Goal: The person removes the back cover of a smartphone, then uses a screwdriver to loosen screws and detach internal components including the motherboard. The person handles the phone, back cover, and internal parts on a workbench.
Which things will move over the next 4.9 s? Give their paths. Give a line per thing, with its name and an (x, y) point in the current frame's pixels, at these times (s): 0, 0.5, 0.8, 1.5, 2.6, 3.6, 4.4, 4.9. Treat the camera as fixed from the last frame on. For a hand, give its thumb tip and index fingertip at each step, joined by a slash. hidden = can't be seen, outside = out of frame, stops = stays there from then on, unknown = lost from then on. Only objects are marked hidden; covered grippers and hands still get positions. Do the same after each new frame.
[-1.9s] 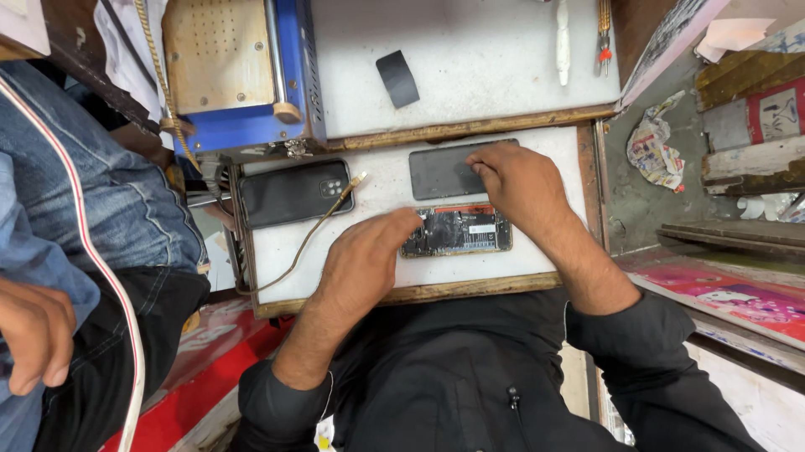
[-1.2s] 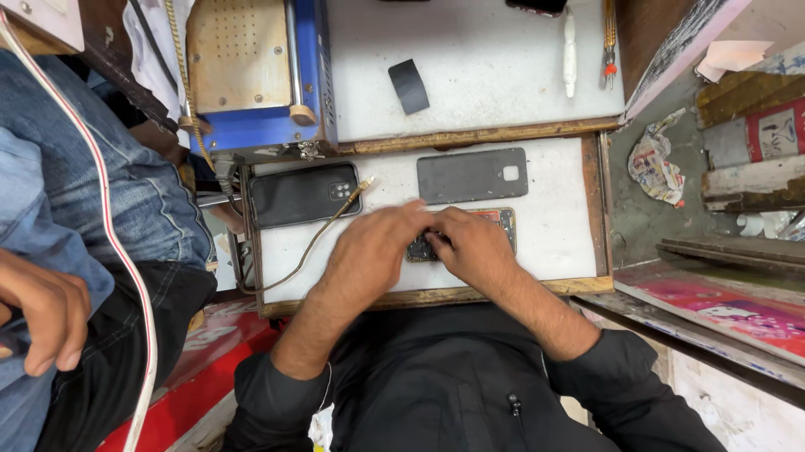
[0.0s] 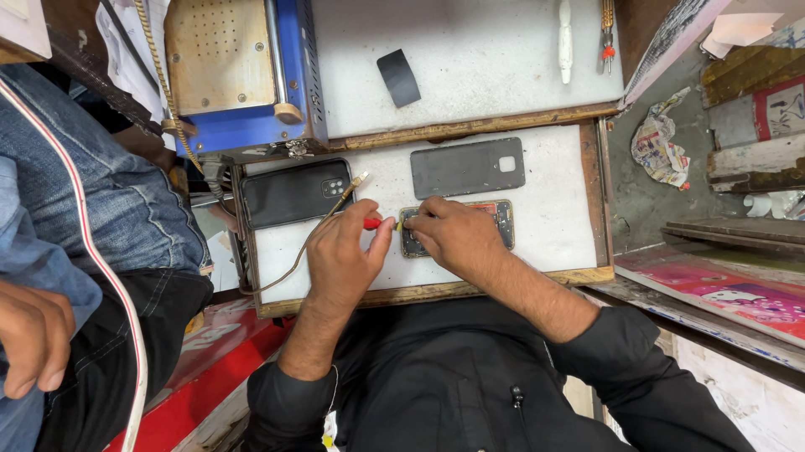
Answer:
small red-handled screwdriver: (382, 225) (370, 230) (369, 229) (401, 226) hidden hidden (396, 224) (366, 209)
left hand: (391, 223)/(373, 206) (379, 230)/(359, 213) (379, 228)/(359, 213) (412, 226)/(395, 209) (410, 231)/(410, 215) (424, 229)/(425, 208) (403, 220)/(386, 210) (366, 193)/(344, 191)
right hand: (417, 237)/(412, 227) (408, 231)/(409, 226) (414, 225)/(411, 222) (448, 224)/(443, 217) (521, 225)/(518, 202) (441, 243)/(435, 222) (435, 239)/(430, 226) (425, 220)/(432, 208)

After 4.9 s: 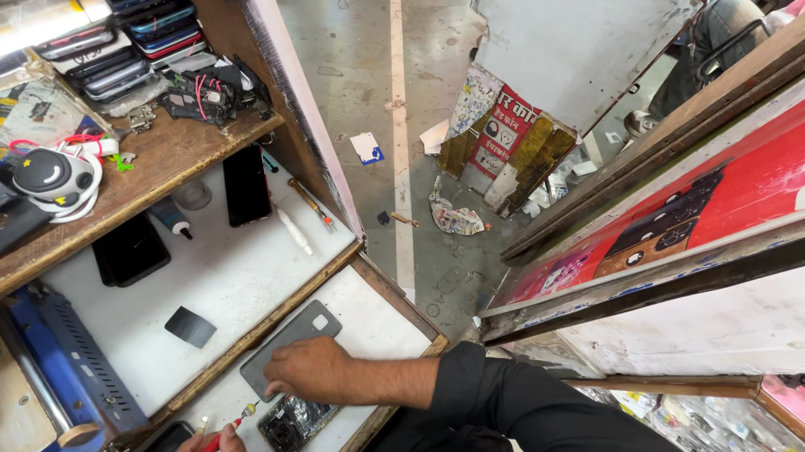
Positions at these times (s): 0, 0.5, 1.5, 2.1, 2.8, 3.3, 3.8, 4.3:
small red-handled screwdriver: (231, 428) (232, 434) (235, 451) (239, 441) hidden hidden (245, 448) (235, 447)
right hand: (271, 398)/(275, 383) (297, 417)/(277, 396) (291, 406)/(274, 396) (298, 419)/(266, 402) (287, 401)/(279, 397) (285, 400)/(276, 397) (285, 397)/(275, 397) (293, 395)/(283, 397)

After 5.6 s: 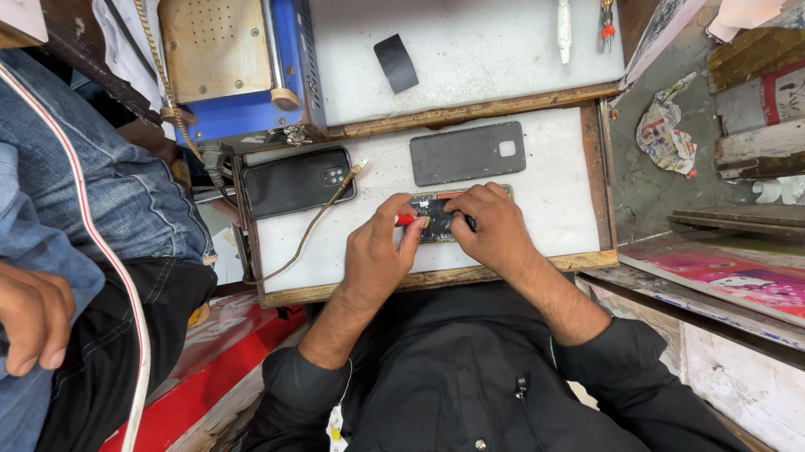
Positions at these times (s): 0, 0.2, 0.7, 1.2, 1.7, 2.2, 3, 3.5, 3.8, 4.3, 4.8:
small red-handled screwdriver: (410, 220) (413, 218) (420, 217) (428, 215) (429, 218) (408, 224) (375, 234) (384, 236) (393, 232) stops
left hand: (421, 222)/(403, 195) (425, 220)/(407, 193) (441, 223)/(444, 205) (435, 224)/(429, 201) (433, 224)/(427, 210) (442, 220)/(438, 198) (388, 232)/(365, 216) (393, 234)/(377, 216) (397, 236)/(394, 217) (407, 235)/(400, 219) (397, 237)/(390, 222)
right hand: (460, 217)/(451, 210) (460, 217)/(451, 210) (461, 215)/(452, 208) (448, 246)/(445, 235) (416, 310)/(405, 298) (458, 237)/(454, 222) (436, 234)/(430, 223) (438, 234)/(432, 222) stops

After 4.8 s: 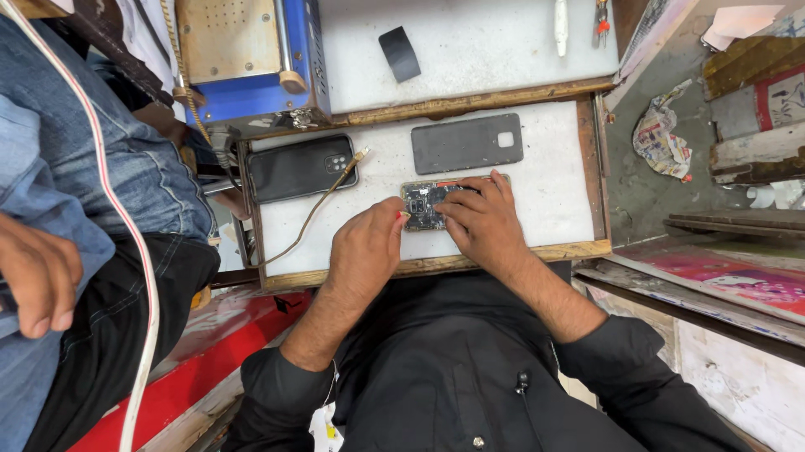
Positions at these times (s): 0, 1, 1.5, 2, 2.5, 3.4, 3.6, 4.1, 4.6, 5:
small red-handled screwdriver: (401, 216) (397, 206) (399, 207) (385, 223) (388, 221) hidden hidden (404, 223) (395, 218) (393, 219)
left hand: (404, 218)/(398, 203) (411, 210)/(405, 190) (412, 210)/(401, 191) (399, 221)/(377, 203) (401, 220)/(383, 204) (405, 231)/(412, 211) (402, 226)/(409, 208) (405, 234)/(401, 214) (405, 226)/(402, 206) (408, 228)/(405, 206)
right hand: (449, 221)/(440, 210) (454, 221)/(444, 212) (454, 223)/(445, 212) (422, 224)/(412, 211) (459, 217)/(447, 206) (475, 226)/(464, 214) stops

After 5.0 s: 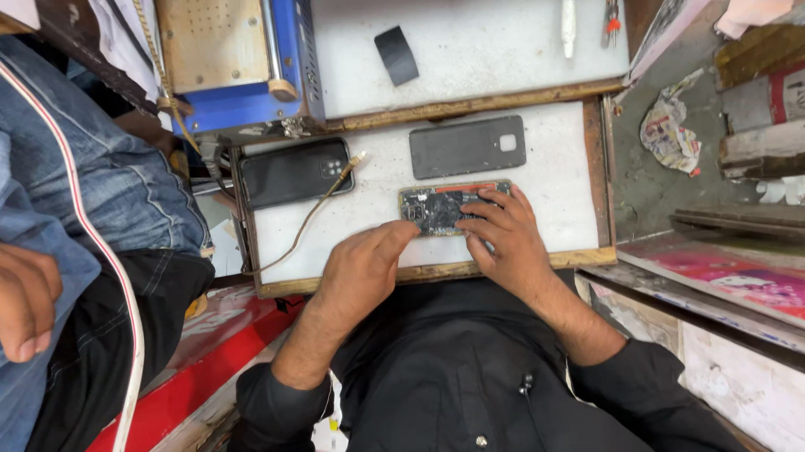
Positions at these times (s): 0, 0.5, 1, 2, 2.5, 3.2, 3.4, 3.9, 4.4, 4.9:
small red-handled screwdriver: (391, 233) (389, 234) (399, 237) (391, 225) (387, 220) (390, 227) (391, 229) (394, 235) (397, 234) (407, 235)
left hand: (406, 241)/(403, 220) (406, 236)/(384, 212) (414, 239)/(399, 219) (410, 240)/(416, 222) (398, 225)/(397, 201) (401, 243)/(414, 223) (405, 242)/(410, 222) (409, 243)/(398, 220) (410, 236)/(387, 206) (420, 237)/(389, 210)
right hand: (472, 237)/(463, 227) (474, 237)/(465, 227) (474, 237)/(465, 227) (469, 236)/(461, 225) (465, 234)/(458, 226) (467, 237)/(458, 228) (467, 237)/(459, 227) (464, 243)/(456, 232) (467, 240)/(459, 229) (450, 241)/(450, 233)

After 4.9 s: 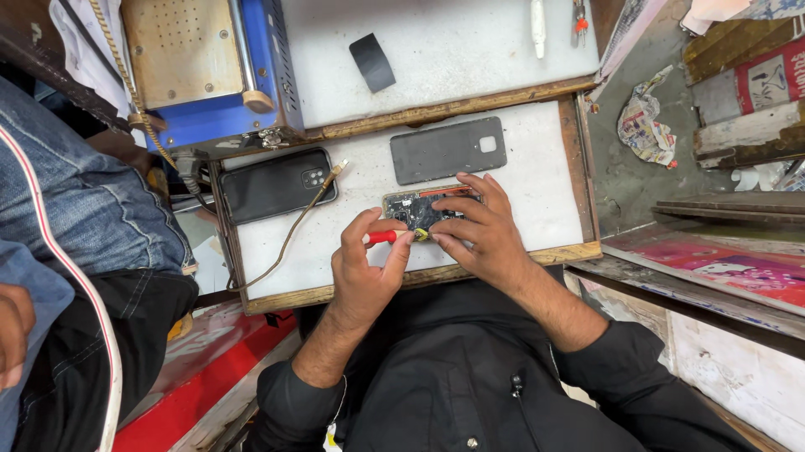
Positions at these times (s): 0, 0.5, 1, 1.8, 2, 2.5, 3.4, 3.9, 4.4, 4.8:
small red-handled screwdriver: (395, 235) (393, 236) (404, 235) (422, 234) hidden hidden hidden hidden (417, 233) (417, 232)
left hand: (408, 236)/(374, 210) (407, 237)/(382, 210) (418, 247)/(423, 226) (424, 237)/(422, 215) (425, 240)/(434, 222) (424, 244)/(430, 223) (429, 239)/(424, 219) (428, 237)/(431, 218) (421, 237)/(418, 214) (421, 238)/(415, 215)
right hand: (439, 239)/(438, 231) (447, 176)/(454, 172) (475, 229)/(463, 217) (473, 234)/(461, 223) (473, 235)/(461, 224) (473, 234)/(462, 221) (463, 242)/(457, 210) (441, 242)/(445, 195) (443, 242)/(451, 201) (441, 241)/(452, 203)

